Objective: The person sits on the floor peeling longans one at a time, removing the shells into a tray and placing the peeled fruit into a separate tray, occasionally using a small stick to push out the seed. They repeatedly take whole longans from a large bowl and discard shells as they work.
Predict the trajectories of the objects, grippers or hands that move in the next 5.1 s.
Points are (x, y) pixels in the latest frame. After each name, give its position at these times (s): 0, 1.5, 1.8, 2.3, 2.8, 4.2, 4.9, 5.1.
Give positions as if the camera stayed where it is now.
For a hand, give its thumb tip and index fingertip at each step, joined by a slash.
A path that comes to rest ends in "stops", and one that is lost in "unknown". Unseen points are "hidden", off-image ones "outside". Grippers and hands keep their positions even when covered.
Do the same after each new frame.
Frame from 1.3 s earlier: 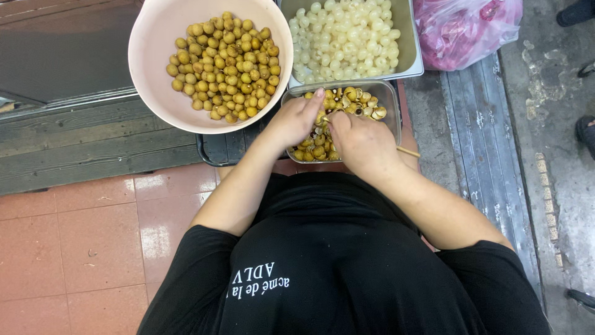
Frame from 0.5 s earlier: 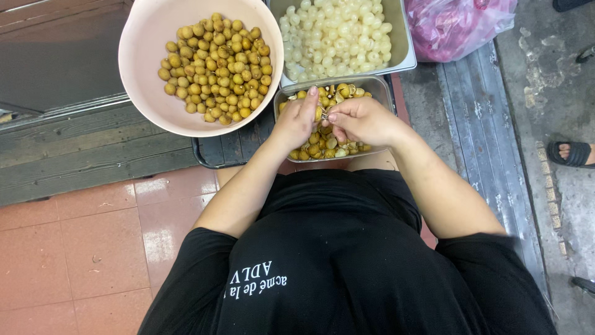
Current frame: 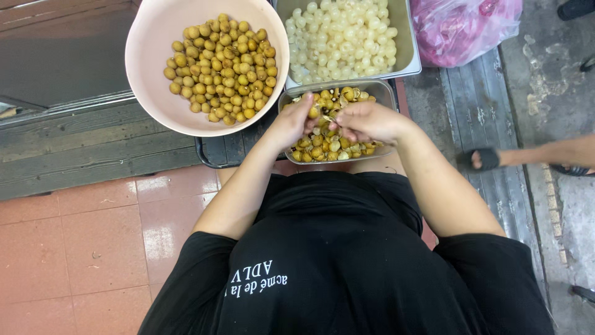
thin wooden pitting stick: (333, 120) hidden hidden hidden hidden (422, 131) (355, 119) (342, 117)
longan fruit: (314, 112) (343, 92) (385, 6) hidden hidden hidden hidden hidden
left hand: (313, 91)/(317, 113) (323, 91)/(328, 83) (297, 83)/(299, 68) (241, 97)/(221, 96) (232, 102)/(221, 100) (305, 101)/(316, 88) (306, 108)/(318, 94) (308, 102)/(313, 83)
right hand: (334, 120)/(331, 130) (354, 100)/(349, 80) (403, 44)/(409, 5) (363, 89)/(360, 59) (357, 112)/(350, 94) (335, 117)/(316, 91) (340, 112)/(334, 102) (340, 125)/(338, 108)

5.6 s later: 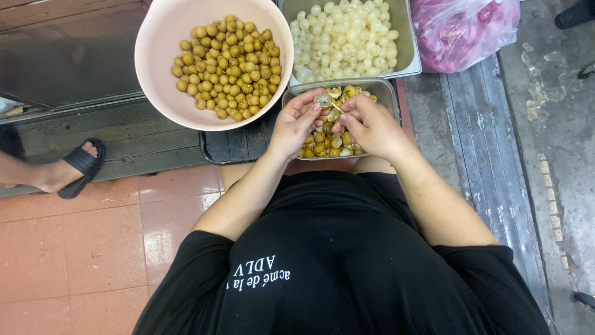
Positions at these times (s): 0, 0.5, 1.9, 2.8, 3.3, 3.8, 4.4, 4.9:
thin wooden pitting stick: (341, 111) (336, 111) (347, 110) hidden hidden hidden hidden (413, 129)
longan fruit: (324, 100) (325, 107) (325, 109) (327, 100) (395, 35) hidden hidden hidden
left hand: (319, 106)/(323, 90) (321, 107)/(327, 96) (322, 107)/(328, 100) (316, 99)/(321, 87) (342, 92)/(343, 80) (212, 106)/(214, 103) (244, 89)/(241, 84) (306, 97)/(319, 85)
right hand: (344, 116)/(345, 112) (334, 115)/(330, 118) (325, 113)/(327, 106) (334, 108)/(328, 90) (397, 39)/(403, 9) (379, 98)/(370, 81) (364, 112)/(358, 101) (333, 112)/(318, 86)

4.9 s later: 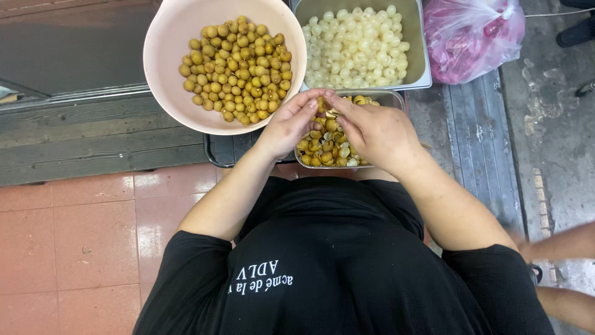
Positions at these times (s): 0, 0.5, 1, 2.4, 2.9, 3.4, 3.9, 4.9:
thin wooden pitting stick: (422, 144) (415, 134) (349, 114) (338, 125) (349, 115) (341, 113) (364, 122) (401, 136)
longan fruit: (321, 103) (322, 108) (328, 106) (324, 117) (328, 114) (332, 118) (333, 109) hidden
left hand: (314, 103)/(327, 92) (318, 106)/(328, 101) (323, 114)/(330, 95) (322, 106)/(325, 120) (327, 121)/(329, 108) (327, 128)/(328, 117) (326, 116)/(325, 103) (275, 107)/(275, 97)
right hand: (342, 122)/(329, 95) (342, 120)/(329, 103) (348, 127)/(350, 116) (338, 128)/(338, 140) (338, 116)/(340, 109) (342, 120)/(347, 112) (357, 126)/(353, 97) (363, 139)/(371, 131)

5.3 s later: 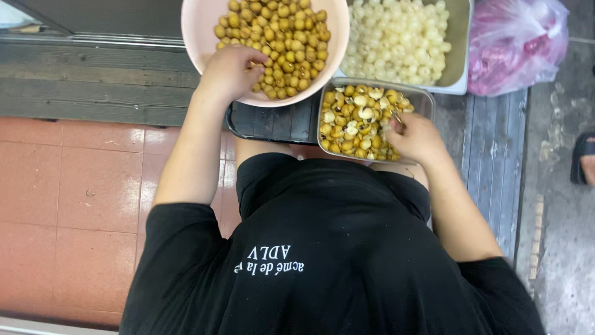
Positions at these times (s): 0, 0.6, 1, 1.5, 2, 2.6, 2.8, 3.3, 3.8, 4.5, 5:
thin wooden pitting stick: (399, 121) (448, 62) (437, 104) (444, 114) (455, 129) (413, 119) (402, 116) (378, 110) (380, 106) (404, 137) (363, 116)
longan fruit: hidden hidden hidden hidden (355, 66) (358, 88) (360, 88) (363, 88) (366, 92) (358, 95) (357, 107)
left hand: (261, 71)/(264, 59) (303, 66)/(316, 43) (257, 48)/(266, 44) (311, 51)/(311, 41) (341, 68)/(357, 55) (349, 84)/(362, 77) (349, 90)/(362, 72) (356, 93)/(361, 77) (357, 98)/(364, 82) (352, 97)/(360, 90) (359, 94)/(346, 111)
right hand: (388, 131)/(395, 127) (429, 67)/(465, 25) (438, 107)/(439, 83) (385, 116)/(376, 105) (375, 94)/(368, 61) (386, 81)/(381, 60) (383, 98)/(379, 81) (380, 119)/(379, 112) (381, 114)/(380, 106) (371, 113)/(375, 107) (364, 120)/(363, 121)

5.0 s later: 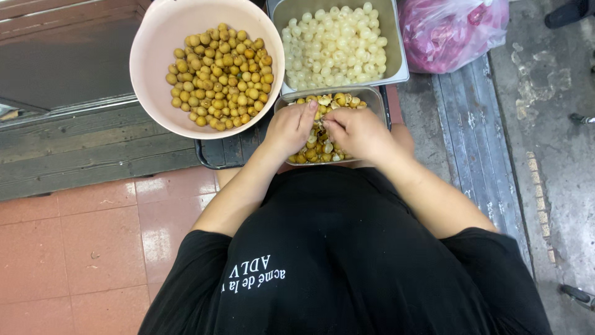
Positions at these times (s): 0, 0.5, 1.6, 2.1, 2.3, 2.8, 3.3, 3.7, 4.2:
thin wooden pitting stick: (324, 121) (345, 122) hidden hidden hidden hidden hidden hidden hidden
longan fruit: (317, 114) (317, 117) (316, 95) (391, 41) hidden hidden hidden hidden hidden
left hand: (314, 101)/(309, 120) (317, 113)/(320, 117) (310, 101)/(310, 88) (333, 122)/(334, 103) (268, 72)/(275, 65) (226, 109)/(231, 91) (238, 62)/(241, 61) (230, 67)/(231, 65) (255, 67)/(263, 54)
right hand: (326, 124)/(326, 125) (338, 130)/(339, 125) (340, 114)/(334, 97) (396, 47)/(392, 23) (389, 48)/(389, 15) (389, 95)/(388, 65) (357, 117)/(352, 90) (334, 133)/(330, 112) (329, 126)/(322, 112)

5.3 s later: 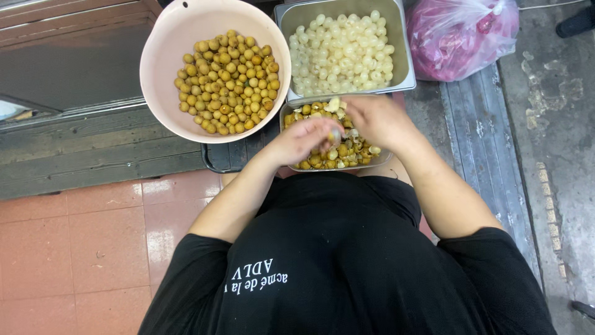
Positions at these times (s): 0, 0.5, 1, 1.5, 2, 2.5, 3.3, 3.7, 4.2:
thin wooden pitting stick: hidden (338, 110) (334, 111) (368, 135) (375, 130) (331, 126) (352, 113) (347, 102) hidden
longan fruit: (333, 137) (325, 102) (323, 106) (324, 112) (323, 113) (323, 123) (329, 111) (325, 114) (339, 104)
left hand: (329, 128)/(342, 133) (320, 109)/(327, 92) (322, 111)/(324, 93) (321, 93)/(321, 122) (323, 102)/(320, 113) (328, 97)/(332, 129) (322, 118)/(327, 102) (317, 109)/(322, 105) (325, 106)/(331, 98)
right hand: (344, 109)/(337, 98) (343, 117)/(340, 114) (332, 112)/(330, 111) (329, 123)/(339, 123) (330, 123)/(339, 123) (336, 127)/(331, 138) (336, 119)/(342, 107) (337, 109)/(340, 111) (351, 113)/(343, 94)

